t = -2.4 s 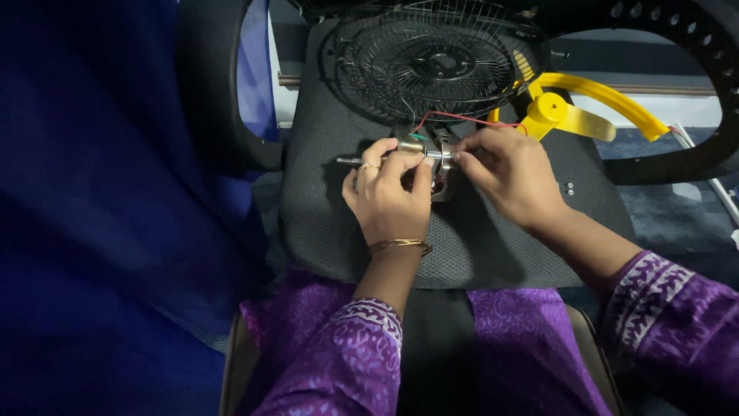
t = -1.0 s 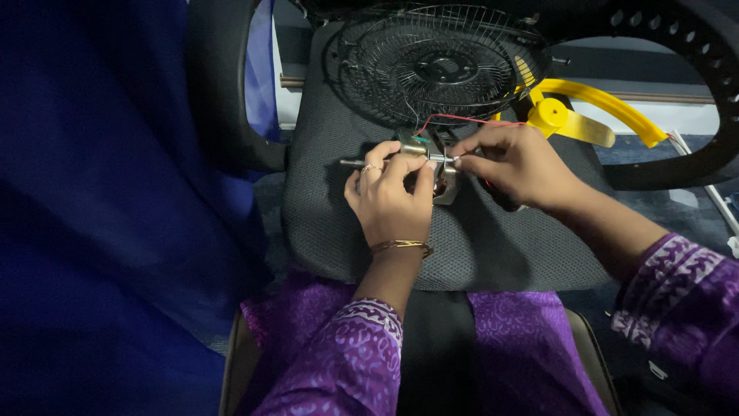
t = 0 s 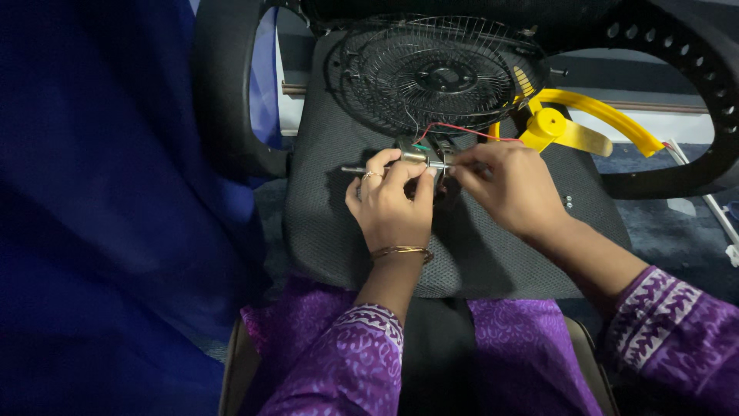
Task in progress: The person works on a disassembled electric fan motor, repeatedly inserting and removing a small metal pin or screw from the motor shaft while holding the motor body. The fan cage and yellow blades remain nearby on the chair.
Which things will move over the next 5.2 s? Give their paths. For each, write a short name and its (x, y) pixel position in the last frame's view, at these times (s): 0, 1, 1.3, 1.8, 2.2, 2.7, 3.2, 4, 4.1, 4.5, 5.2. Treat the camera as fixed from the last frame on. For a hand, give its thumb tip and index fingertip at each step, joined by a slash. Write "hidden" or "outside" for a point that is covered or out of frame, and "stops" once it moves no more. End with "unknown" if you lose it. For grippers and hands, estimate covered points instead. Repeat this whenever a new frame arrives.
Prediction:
right hand: (455, 173)/(455, 160) (460, 175)/(460, 164) (461, 174)/(465, 166) (461, 174)/(457, 160) (461, 177)/(456, 161) (459, 173)/(454, 156) (462, 177)/(453, 162) (459, 177)/(458, 177) (460, 175)/(457, 175) (457, 173)/(453, 170) (457, 177)/(455, 159)

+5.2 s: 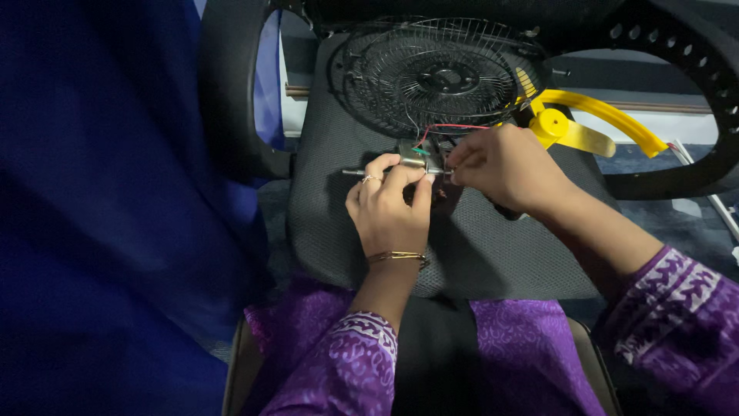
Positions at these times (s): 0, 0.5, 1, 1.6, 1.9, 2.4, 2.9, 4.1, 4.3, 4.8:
left hand: (429, 180)/(421, 177) (426, 177)/(417, 177) (425, 176)/(418, 178) (425, 175)/(419, 174) (427, 176)/(419, 176) (427, 174)/(422, 174) (428, 178)/(421, 176) (459, 189)/(426, 165) (460, 188)/(426, 166) (465, 192)/(424, 162)

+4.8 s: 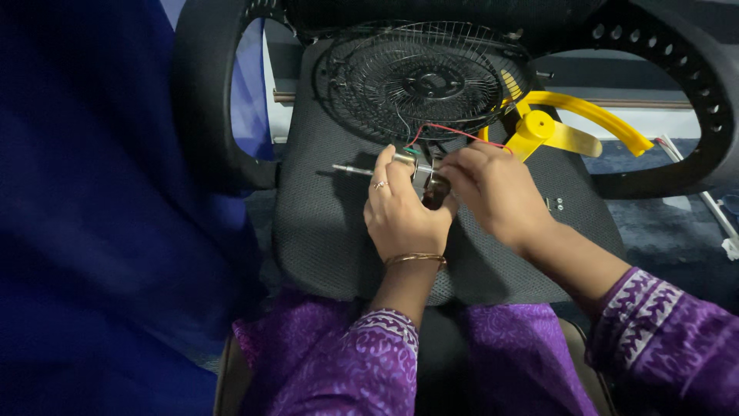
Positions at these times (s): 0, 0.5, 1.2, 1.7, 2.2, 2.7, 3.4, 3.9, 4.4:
long silver screw: (426, 170) (425, 170) (425, 168) (417, 170) (406, 167) (421, 160) (404, 167) (398, 161) (419, 170)
left hand: (453, 193)/(410, 165) (444, 191)/(410, 164) (406, 174)/(401, 152) (388, 172)/(382, 167) (385, 169)/(382, 164) (409, 164)/(403, 161) (396, 168)/(392, 164) (396, 165)/(395, 155) (404, 166)/(406, 158)
right hand: (448, 175)/(446, 166) (444, 172)/(448, 165) (445, 175)/(444, 168) (442, 176)/(442, 172) (443, 169)/(441, 164) (445, 166)/(442, 158) (457, 160)/(450, 156) stops

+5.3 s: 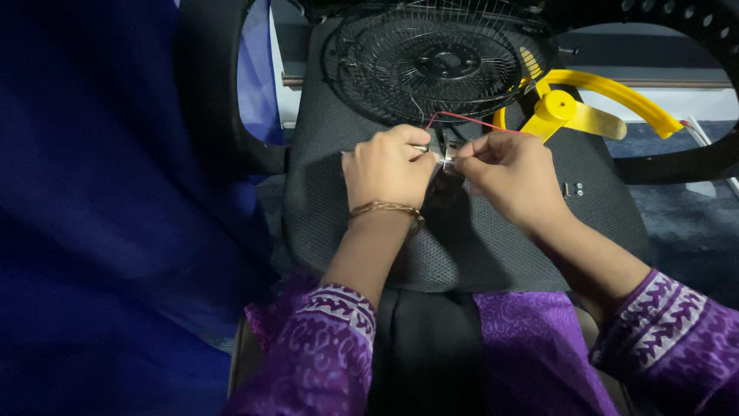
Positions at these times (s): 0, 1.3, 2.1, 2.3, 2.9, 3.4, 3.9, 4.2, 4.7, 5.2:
left hand: (433, 154)/(426, 138) (430, 162)/(424, 147) stops
right hand: (463, 163)/(463, 162) (457, 170)/(459, 161) (464, 167)/(468, 157) (461, 171)/(464, 158) (463, 163)/(466, 157) (461, 186)/(455, 162) (458, 200)/(468, 148) (450, 204)/(449, 154) (452, 213)/(460, 153) (454, 218)/(453, 159)

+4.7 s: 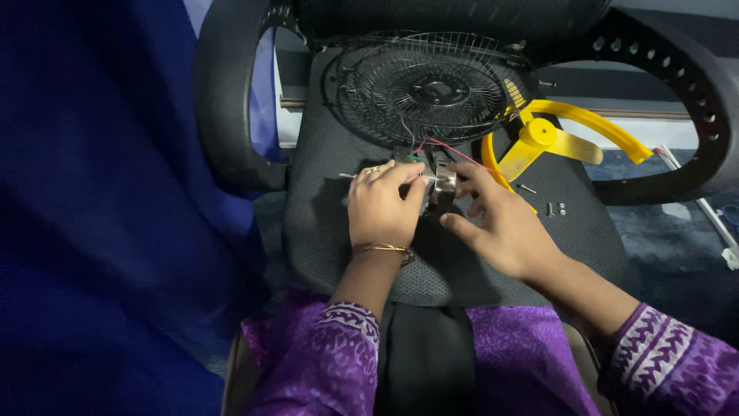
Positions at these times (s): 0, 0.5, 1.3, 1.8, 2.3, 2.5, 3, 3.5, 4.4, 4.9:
right hand: (447, 225)/(454, 170) (448, 230)/(447, 175) (449, 227)/(450, 180) (447, 228)/(447, 171) (455, 212)/(449, 173) (457, 188)/(441, 168) (446, 168)/(440, 162) (449, 175)/(443, 164) (451, 170)/(443, 165) (447, 167)/(440, 164)

